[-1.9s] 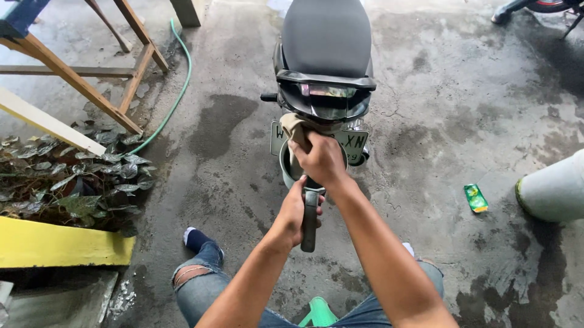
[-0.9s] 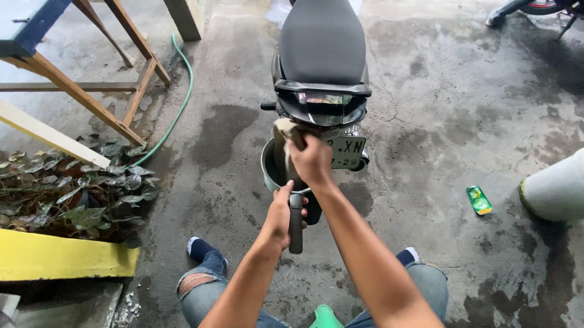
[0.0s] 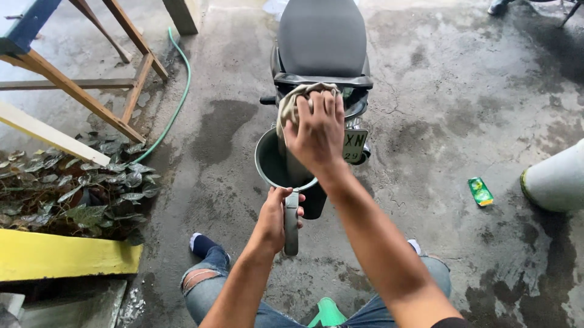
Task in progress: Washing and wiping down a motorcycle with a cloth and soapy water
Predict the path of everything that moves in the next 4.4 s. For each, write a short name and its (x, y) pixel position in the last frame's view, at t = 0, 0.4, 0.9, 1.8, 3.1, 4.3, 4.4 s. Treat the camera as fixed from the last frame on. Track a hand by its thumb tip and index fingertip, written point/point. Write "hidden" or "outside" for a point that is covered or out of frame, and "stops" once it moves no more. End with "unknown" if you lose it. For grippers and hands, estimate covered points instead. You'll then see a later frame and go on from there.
beige cloth: (297, 111) (307, 127) (320, 124) (311, 123) (317, 134) (306, 139) (303, 139)
right hand: (293, 122)/(301, 99) (322, 120)/(337, 109) (324, 133)/(331, 130) (308, 122)/(315, 115) (344, 108)/(344, 108) (312, 109)/(320, 107) (312, 105)/(321, 104)

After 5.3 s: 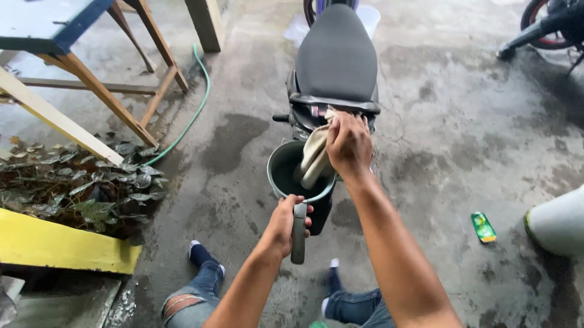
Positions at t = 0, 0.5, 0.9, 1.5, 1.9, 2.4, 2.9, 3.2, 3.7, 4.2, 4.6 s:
gray-green water dipper with handle: (300, 180) (299, 183) (299, 184) (299, 184) (299, 182) (301, 182) (307, 183) (315, 183) (318, 188) (320, 191) (319, 193)
beige cloth: (318, 149) (316, 151) (317, 153) (317, 152) (314, 150) (315, 152) (319, 150) (321, 147) (324, 155) (326, 164) (324, 159)
left hand: (300, 197)/(298, 198) (301, 197)/(298, 199) (301, 199)/(299, 200) (302, 198)/(298, 199) (305, 194)/(298, 198) (308, 195)/(304, 200) (312, 204)/(310, 204) (316, 203)/(317, 208) (328, 206)/(323, 212) (328, 208)/(323, 215) (321, 216)/(320, 218)
right hand: (335, 121)/(334, 116) (334, 122)/(334, 121) (335, 122)/(334, 118) (336, 122)/(334, 120) (333, 120)/(331, 118) (332, 121)/(331, 119) (337, 124)/(336, 116) (334, 127)/(334, 116) (326, 143)/(328, 129) (330, 148)/(327, 139) (317, 149)/(326, 135)

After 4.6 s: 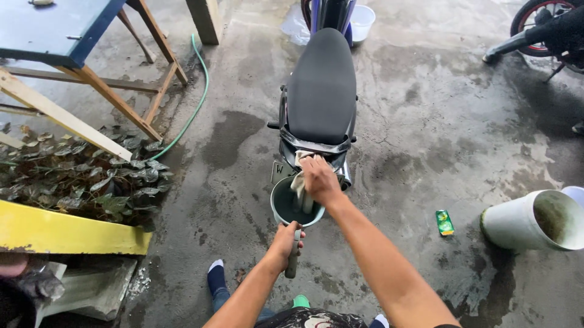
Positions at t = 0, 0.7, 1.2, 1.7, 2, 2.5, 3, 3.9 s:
beige cloth: (301, 181) (313, 186) (305, 186) (305, 181) (312, 184) (303, 174) (310, 183) (301, 178)
right hand: (296, 173)/(304, 162) (331, 160)/(328, 167) (315, 165)/(315, 165) (312, 171)/(310, 169) (329, 163)/(327, 167) (306, 181)/(300, 168) (320, 172)/(323, 169) (310, 173)/(308, 161)

